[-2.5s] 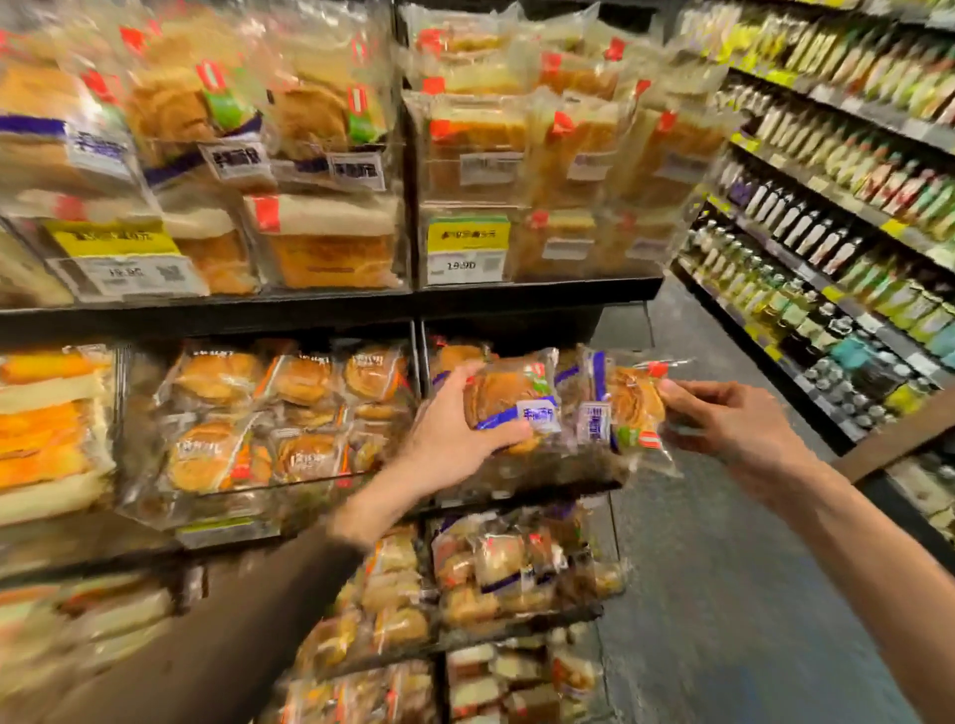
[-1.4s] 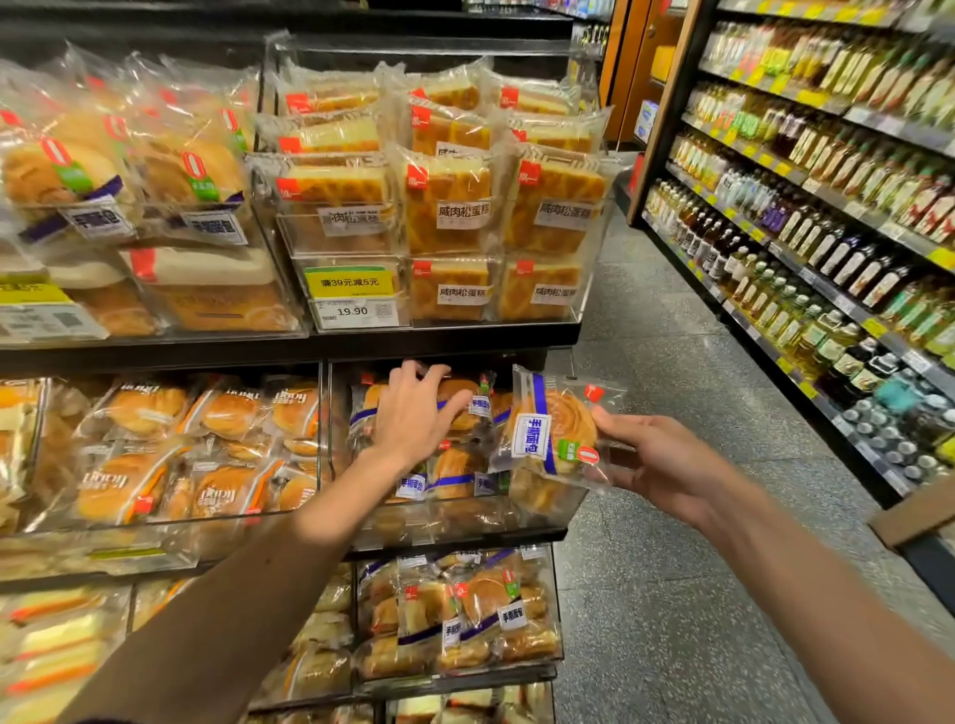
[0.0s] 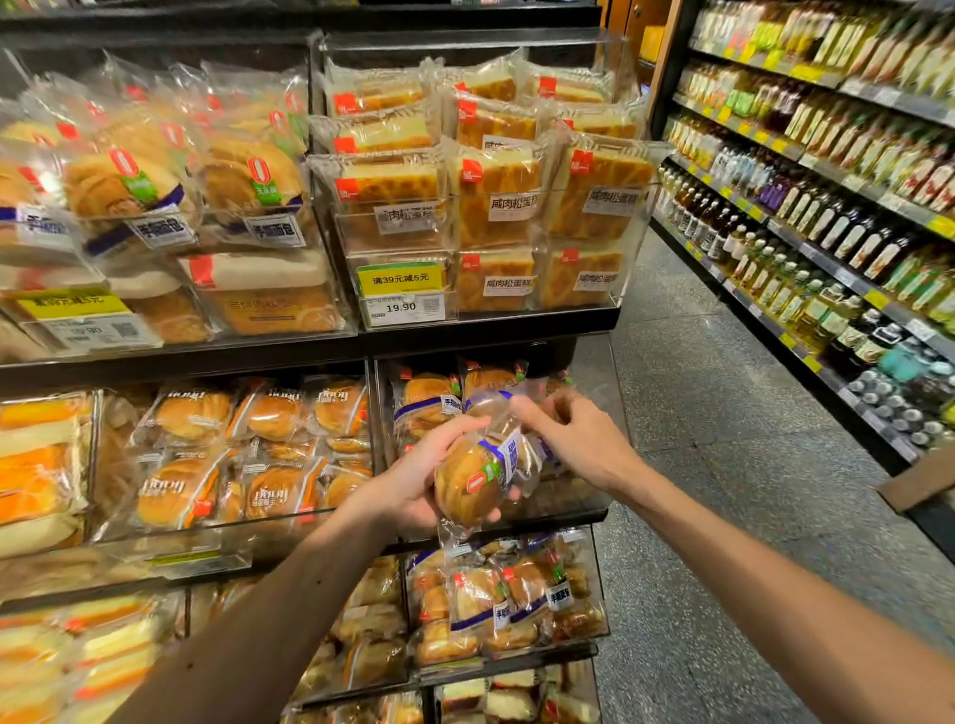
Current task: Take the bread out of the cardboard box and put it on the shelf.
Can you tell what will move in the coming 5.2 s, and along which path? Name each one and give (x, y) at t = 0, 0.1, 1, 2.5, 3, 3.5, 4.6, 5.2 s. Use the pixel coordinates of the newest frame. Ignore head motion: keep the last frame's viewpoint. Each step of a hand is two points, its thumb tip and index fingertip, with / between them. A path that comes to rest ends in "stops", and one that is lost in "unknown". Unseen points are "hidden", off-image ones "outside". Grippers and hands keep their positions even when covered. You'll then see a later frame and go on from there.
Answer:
round bread in purple-striped wrapper: (475, 478) (464, 480) (438, 470) (449, 427) (443, 457) (416, 467) hidden hidden
round bread in purple-striped wrapper: (507, 418) (511, 417) (543, 393) (557, 387) (557, 387) (557, 387) hidden hidden
left hand: (502, 425)/(525, 453) (493, 429)/(513, 455) (452, 416)/(464, 436) (447, 431)/(431, 386) (429, 465)/(407, 438) (223, 551)/(210, 514) unknown
right hand: (514, 396)/(536, 416) (502, 428)/(531, 416) (556, 414)/(557, 372) (472, 445)/(487, 410) (459, 462)/(475, 461) (220, 558)/(204, 499) unknown

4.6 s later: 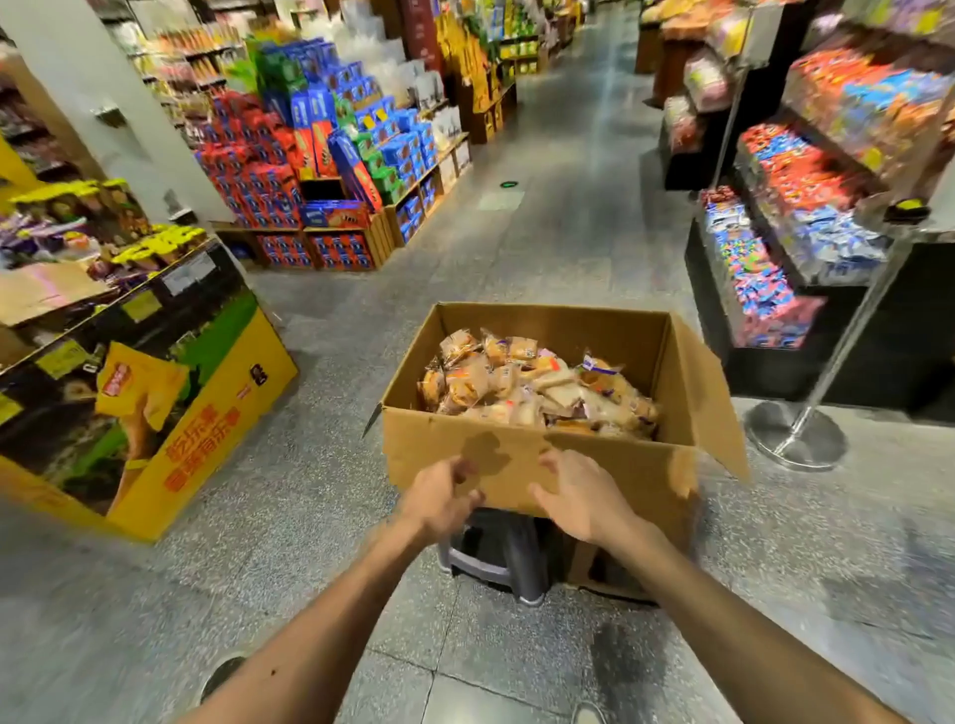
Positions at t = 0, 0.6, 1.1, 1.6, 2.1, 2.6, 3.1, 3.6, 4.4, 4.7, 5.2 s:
bun in orange-striped wrapper: hidden (454, 356) (464, 367) (474, 371) (490, 373) (494, 344) (527, 299) (802, 490) hidden hidden hidden
bun in orange-striped wrapper: hidden (487, 347) (488, 347) (496, 353) (511, 353) (504, 331) (527, 320) (783, 537) hidden hidden hidden
left hand: (484, 493)/(478, 470) (468, 377)/(461, 382) (483, 371)/(443, 382) (493, 374)/(452, 381) (514, 382)/(484, 381) (518, 356)/(500, 325) (535, 294)/(551, 289) (837, 563)/(916, 517) unknown
right hand: (530, 485)/(538, 460) (521, 401)/(513, 401) (495, 375)/(501, 379) (491, 377)/(512, 377) (512, 377)/(513, 372) (489, 332)/(510, 355) (540, 310)/(576, 319) (748, 492)/(938, 565) unknown

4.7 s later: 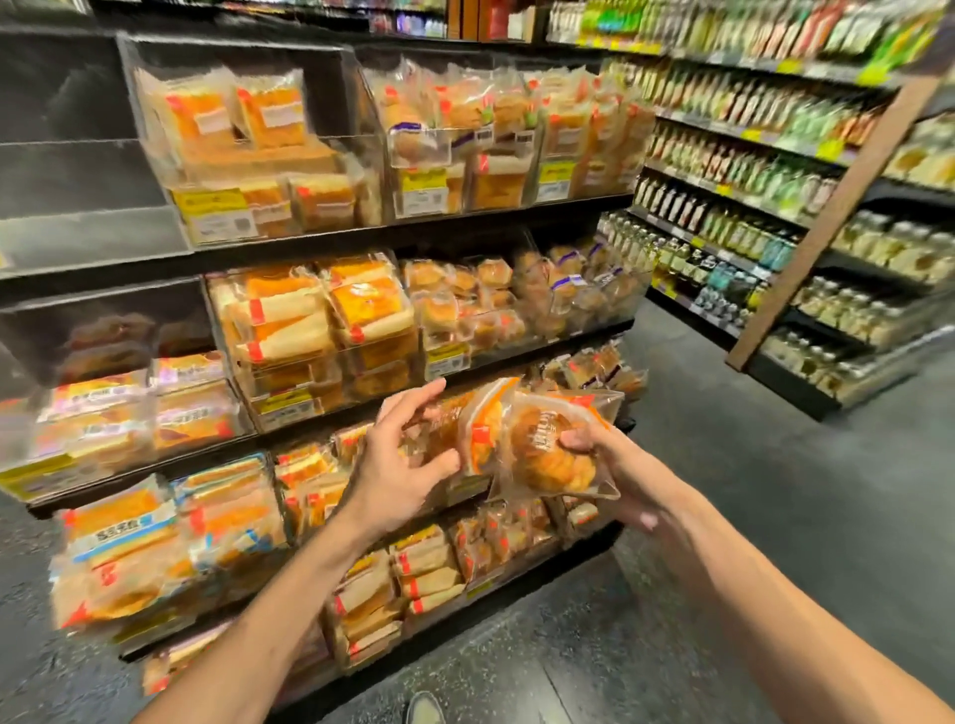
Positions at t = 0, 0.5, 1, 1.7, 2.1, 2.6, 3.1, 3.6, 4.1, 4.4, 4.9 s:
bun in orange-striped wrapper: (466, 427) (486, 284) (522, 273) (493, 289) (494, 282) (504, 269) (515, 254) (515, 254) (515, 254) (515, 255) (503, 257)
bun in orange-striped wrapper: (552, 445) (547, 301) (584, 248) (602, 233) (596, 223) (593, 207) (555, 192) (532, 259) (531, 272) stops
bun in orange-striped wrapper: hidden hidden hidden hidden hidden (583, 261) (576, 246) (580, 252) (576, 256) (571, 259) (559, 258)
left hand: (459, 453)/(449, 385) (497, 314)/(478, 282) (526, 300)/(513, 266) (507, 300)/(487, 286) (510, 280)/(478, 286) (540, 245)/(587, 203) (550, 217)/(520, 202) (527, 295)/(520, 268) (530, 298)/(521, 283) (492, 286)/(491, 282) (502, 298)/(511, 299)
right hand: (556, 452)/(525, 412) (551, 313)/(535, 305) (582, 265)/(548, 270) (594, 247)/(575, 257) (589, 239)/(573, 245) (575, 223)/(564, 224) (587, 224)/(568, 237) (589, 244)/(573, 240) (587, 249)/(569, 243) (579, 251)/(568, 246) (566, 248)/(555, 253)

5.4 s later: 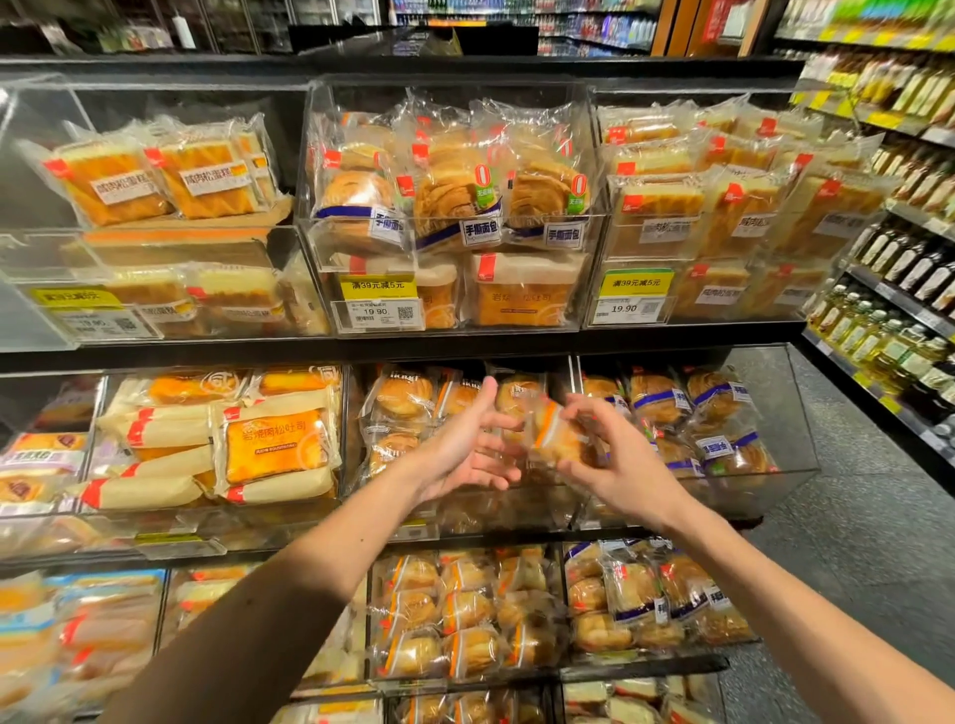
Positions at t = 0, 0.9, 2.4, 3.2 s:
bun in orange-striped wrapper: (555, 434) (469, 410) hidden hidden
left hand: (507, 390)/(524, 429) (477, 420)/(446, 399) (174, 443)/(164, 423) unknown
right hand: (559, 467)/(559, 420) (473, 427)/(500, 399) (223, 461)/(242, 425) unknown

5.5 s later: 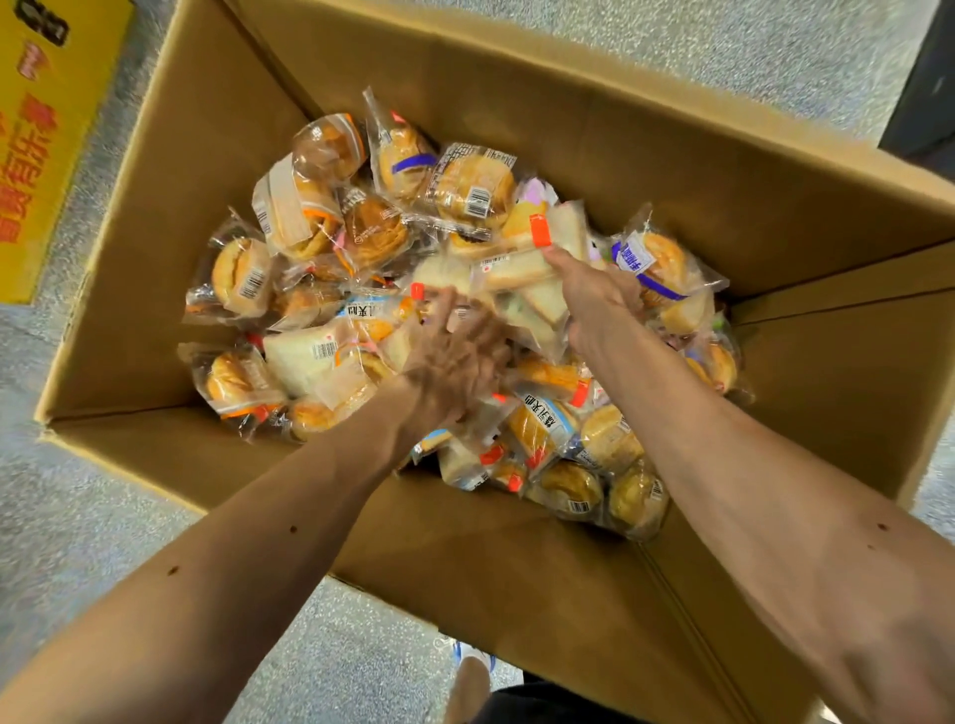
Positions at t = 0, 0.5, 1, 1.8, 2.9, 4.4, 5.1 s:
sandwich bread in lilac-labelled wrapper: hidden (466, 348) (429, 382) hidden hidden hidden outside
sandwich bread in lilac-labelled wrapper: (530, 269) (539, 271) (568, 379) hidden hidden hidden hidden
right hand: (538, 240)/(579, 266) (538, 268)/(585, 266) (574, 425)/(620, 361) unknown

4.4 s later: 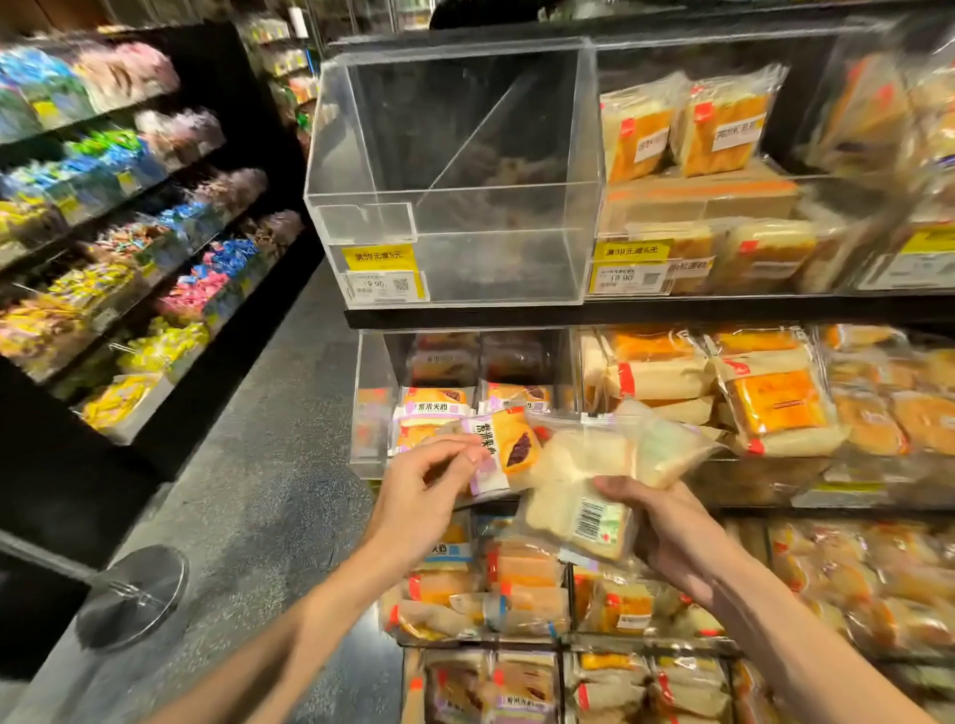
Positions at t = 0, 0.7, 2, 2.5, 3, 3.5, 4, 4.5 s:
sandwich bread in lilac-labelled wrapper: (500, 451) (503, 434) hidden (470, 418) stops
sandwich bread in lilac-labelled wrapper: (579, 496) (525, 438) (438, 390) (441, 386) (443, 400) (379, 360) (379, 360) hidden
sandwich bread in lilac-labelled wrapper: (660, 446) (596, 406) (519, 394) (522, 396) (526, 397) (454, 343) (433, 382) (424, 400)
sandwich bread in lilac-labelled wrapper: hidden hidden hidden hidden hidden (486, 380) (501, 388) (528, 400)
left hand: (477, 449)/(494, 454) (501, 439)/(533, 437) (444, 394)/(443, 374) (424, 377)/(438, 362) (446, 412)/(436, 402) (481, 347)/(487, 346) (445, 380)/(445, 377) (434, 392)/(452, 378)
right hand: (596, 489)/(591, 458) (551, 461)/(582, 439) (514, 397)/(522, 390) (516, 403)/(528, 394) (514, 408)/(526, 404) (436, 419)/(479, 352) (462, 412)/(503, 365) (506, 414)/(524, 385)

